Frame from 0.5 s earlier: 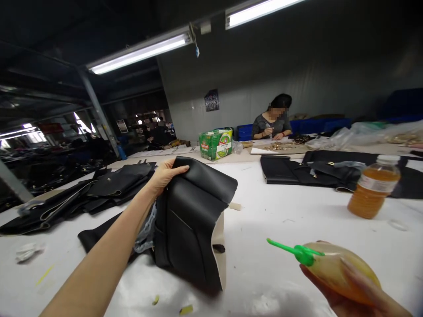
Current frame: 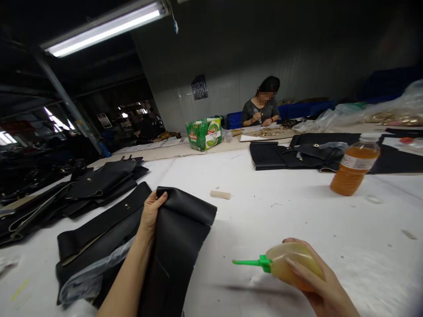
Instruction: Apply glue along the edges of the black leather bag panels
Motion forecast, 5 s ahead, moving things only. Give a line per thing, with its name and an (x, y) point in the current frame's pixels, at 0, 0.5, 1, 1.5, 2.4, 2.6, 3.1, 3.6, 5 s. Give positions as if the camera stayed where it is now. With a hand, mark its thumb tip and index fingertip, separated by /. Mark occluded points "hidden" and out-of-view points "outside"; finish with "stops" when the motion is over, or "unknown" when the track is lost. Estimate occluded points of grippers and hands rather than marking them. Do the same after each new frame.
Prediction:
black leather bag body: (171, 260) (162, 248) (166, 248) (167, 252) (165, 251) (164, 251) (164, 250) (164, 251) (162, 248)
glue squeeze bottle with green nozzle: (291, 266) (238, 236) (231, 232) (224, 224) (223, 222) (224, 232) (225, 238) (225, 237) (227, 249)
left hand: (168, 192)/(167, 190) (141, 180)/(135, 179) (154, 189)/(148, 185) (157, 193)/(154, 188) (154, 191)/(154, 184) (154, 191)/(153, 185) (152, 191)/(150, 187) (152, 191)/(151, 186) (147, 188)/(147, 184)
right hand: (290, 253)/(288, 240) (235, 229)/(241, 222) (229, 226)/(235, 218) (220, 224)/(226, 212) (219, 225)/(223, 213) (218, 233)/(222, 219) (219, 241)/(224, 227) (220, 243)/(225, 227) (221, 250)/(227, 237)

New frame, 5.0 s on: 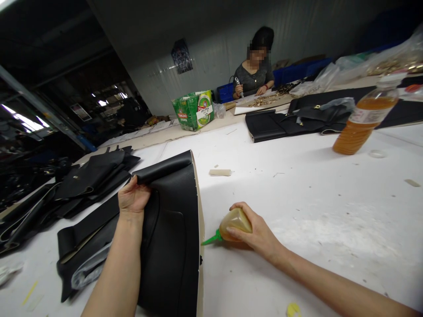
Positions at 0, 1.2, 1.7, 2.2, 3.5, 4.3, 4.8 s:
black leather bag body: (165, 234) (163, 235) (161, 235) (161, 234) (156, 233) (149, 239) (111, 241)
glue squeeze bottle with green nozzle: (233, 226) (231, 235) (234, 247) (233, 237) (229, 239) (245, 231) (288, 218)
left hand: (137, 177)/(135, 173) (131, 176)/(130, 171) (130, 176)/(128, 174) (130, 176)/(128, 174) (123, 175)/(121, 171) (121, 160)/(123, 159) outside
right hand: (228, 229)/(232, 214) (226, 240)/(230, 222) (227, 247)/(229, 226) (227, 244)/(231, 224) (224, 245)/(228, 225) (243, 227)/(240, 218) (288, 207)/(272, 196)

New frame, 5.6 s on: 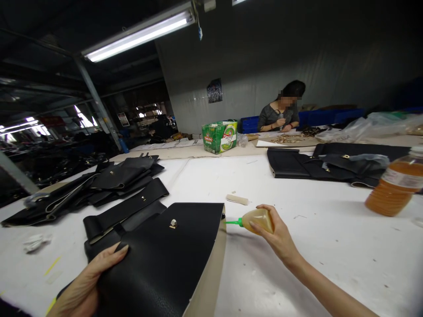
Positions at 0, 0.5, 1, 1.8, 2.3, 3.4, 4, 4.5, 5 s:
black leather bag body: (165, 260) (168, 261) (166, 267) (162, 274) (161, 277) (161, 284) (160, 289) stops
glue squeeze bottle with green nozzle: (256, 222) (252, 223) (252, 228) (249, 245) (251, 240) (249, 282) (250, 277) (245, 296) (250, 280)
left hand: (127, 250)/(128, 238) (131, 252)/(132, 240) (132, 257)/(134, 242) (128, 267)/(131, 247) (125, 271)/(129, 250) (120, 275)/(124, 251) (118, 278)/(123, 255) (118, 278)/(120, 259) (117, 278)/(120, 257)
right hand: (253, 219)/(259, 209) (249, 220)/(253, 210) (248, 224)/(252, 215) (245, 235)/(249, 224) (248, 239)/(253, 227) (245, 267)/(249, 251) (245, 278)/(253, 260) (241, 280)/(245, 261) (245, 282)/(251, 261)

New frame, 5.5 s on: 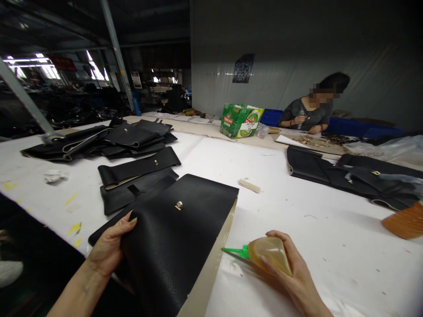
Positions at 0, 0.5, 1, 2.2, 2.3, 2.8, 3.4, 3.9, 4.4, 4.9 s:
black leather bag body: (178, 242) (178, 237) (181, 231) (209, 184) (210, 195) (205, 212) (204, 213) (205, 217) stops
glue squeeze bottle with green nozzle: (268, 255) (264, 253) (267, 221) (327, 243) (331, 246) (281, 222) (278, 218) (277, 226) (274, 238) (277, 247)
left hand: (141, 221)/(143, 206) (143, 220)/(146, 203) (158, 209)/(161, 201) (176, 160)/(180, 148) (182, 174)/(186, 164) (192, 189)/(197, 177) (190, 188)/(198, 176) stops
right hand: (265, 252)/(269, 236) (263, 244)/(266, 229) (266, 219)/(270, 211) (335, 236)/(323, 224) (336, 237)/(325, 227) (282, 217)/(285, 211) (277, 213)/(281, 208) (276, 226)/(278, 218) (273, 234)/(274, 223) (275, 239)/(276, 227)

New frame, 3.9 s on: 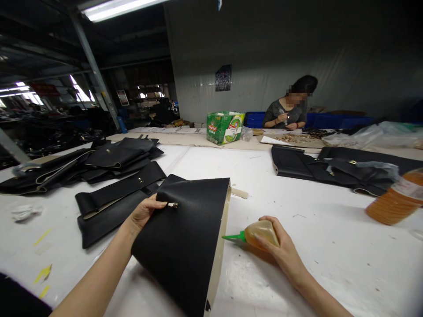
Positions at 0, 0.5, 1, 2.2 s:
glue squeeze bottle with green nozzle: (260, 236) (257, 250) (260, 260) (258, 266)
right hand: (257, 237)/(261, 226) (254, 246)/(257, 233) (257, 252)/(259, 237) (256, 259)/(257, 242)

